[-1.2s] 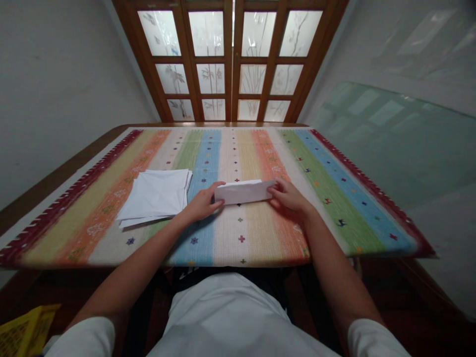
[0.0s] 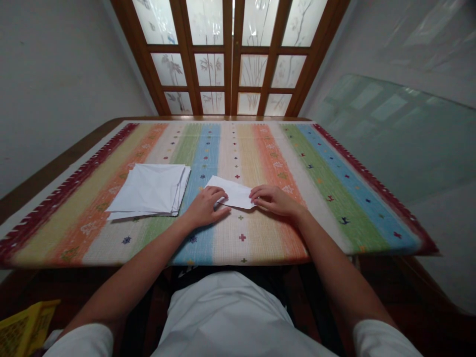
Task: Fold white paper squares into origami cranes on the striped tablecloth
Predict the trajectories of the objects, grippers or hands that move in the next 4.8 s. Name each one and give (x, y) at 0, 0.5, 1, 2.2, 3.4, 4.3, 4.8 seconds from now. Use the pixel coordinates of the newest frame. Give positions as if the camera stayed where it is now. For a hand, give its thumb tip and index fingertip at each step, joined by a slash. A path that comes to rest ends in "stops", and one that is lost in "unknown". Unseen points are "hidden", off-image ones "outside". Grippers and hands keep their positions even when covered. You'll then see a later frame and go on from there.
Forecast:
stack of white paper squares: (150, 190) (150, 190) (141, 190) stops
left hand: (229, 208)/(228, 202) (232, 203)/(230, 206) (199, 187)/(197, 183) (234, 209)/(234, 211) (228, 198)/(223, 182) (228, 197)/(227, 189) (226, 198)/(231, 182)
right hand: (253, 202)/(250, 206) (252, 207)/(249, 202) (254, 199)/(249, 195) (247, 200)/(246, 190) (236, 191)/(234, 178) (232, 197)/(234, 174) (232, 190)/(230, 186)

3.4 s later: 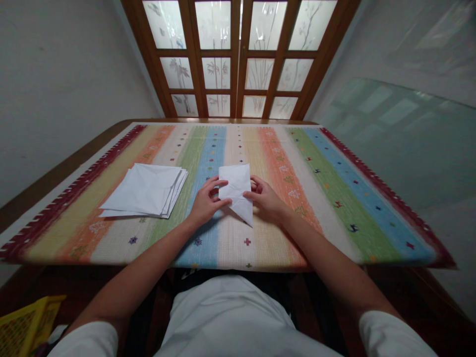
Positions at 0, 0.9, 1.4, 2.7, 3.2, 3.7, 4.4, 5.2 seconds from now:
white origami paper sheet: (236, 190) (237, 189) (238, 198) (241, 210) (244, 207) (243, 210) (245, 210) (242, 198)
left hand: (233, 201)/(228, 185) (233, 200)/(232, 192) (231, 201)/(237, 186) (233, 207)/(237, 202) (232, 209)/(239, 206) (233, 212)/(234, 214) (230, 215)/(235, 214) (231, 211)/(235, 207)
right hand: (242, 194)/(240, 181) (238, 201)/(240, 177) (237, 193)/(235, 189) (238, 207)/(234, 195) (243, 199)/(235, 195) (243, 203)/(235, 195) (251, 201)/(245, 197) (249, 197)/(243, 195)

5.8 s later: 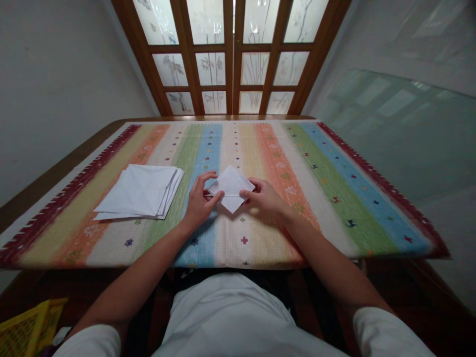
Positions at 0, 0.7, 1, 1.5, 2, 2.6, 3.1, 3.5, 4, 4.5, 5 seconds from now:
white origami paper sheet: (232, 188) (232, 198) (234, 200) (234, 200) (235, 201) (234, 202) (235, 202) (235, 206) (236, 203) (235, 202) (235, 199)
left hand: (222, 190)/(217, 180) (231, 209)/(232, 200) (232, 217)/(232, 210) (230, 207)/(229, 208) (228, 206)/(230, 206) (227, 205)/(231, 193) (227, 205)/(230, 200) (227, 207)/(228, 203) (228, 208)/(221, 205) (232, 213)/(231, 206) (228, 205)/(229, 205)
right hand: (237, 194)/(237, 190) (247, 199)/(236, 201) (247, 209)/(238, 208) (239, 201)/(236, 202) (241, 198)/(236, 188) (238, 198)/(234, 199) (240, 199)/(236, 183) (238, 206)/(235, 179) (243, 206)/(242, 205) (241, 203)/(240, 206) (239, 205)/(238, 200)

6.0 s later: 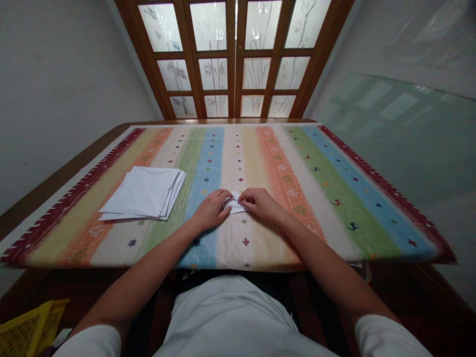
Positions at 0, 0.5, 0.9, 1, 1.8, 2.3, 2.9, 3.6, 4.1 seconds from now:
left hand: (229, 208)/(234, 201) (230, 206)/(231, 204) (234, 217)/(233, 203) (235, 218)/(233, 202) (238, 222)/(235, 193) (239, 218)/(235, 191) (235, 208)/(233, 190) (231, 205)/(233, 192) (235, 209)/(239, 192)
right hand: (241, 204)/(238, 205) (249, 197)/(246, 197) (248, 201)/(244, 195) (248, 198)/(246, 197) (243, 198)/(242, 183) (239, 197)/(241, 193) (236, 217)/(230, 203) (237, 201)/(237, 190) (243, 194)/(241, 190)

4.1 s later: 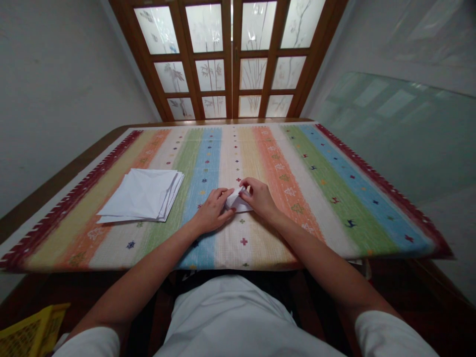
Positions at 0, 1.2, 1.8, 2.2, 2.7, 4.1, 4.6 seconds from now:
left hand: (233, 209)/(237, 192) (234, 208)/(237, 191) (236, 214)/(234, 209) (232, 213)/(235, 207) (228, 208)/(230, 197) stops
right hand: (241, 193)/(239, 190) (239, 200)/(230, 190) (247, 198)/(238, 203) (243, 213)/(240, 201) (242, 212)/(236, 195) (245, 198)/(241, 194) (245, 195)/(245, 196)

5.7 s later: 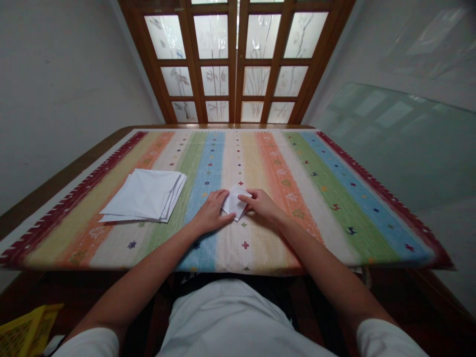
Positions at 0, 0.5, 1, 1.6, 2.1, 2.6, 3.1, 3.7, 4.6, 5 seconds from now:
left hand: (233, 215)/(232, 194) (235, 213)/(233, 192) (234, 208)/(234, 193) (227, 212)/(237, 195) (226, 201)/(233, 192) (234, 209)/(234, 204) (226, 213)/(232, 209) (224, 205)/(228, 203) (228, 205)/(232, 207) (224, 207)/(232, 199)
right hand: (236, 198)/(242, 201) (235, 206)/(234, 197) (233, 207)/(231, 201) (242, 197)/(238, 194) (234, 208)/(232, 199) (242, 196)/(235, 202) (240, 206)/(234, 198) (238, 216)/(235, 211) (242, 212)/(242, 208) (243, 199)/(243, 202)

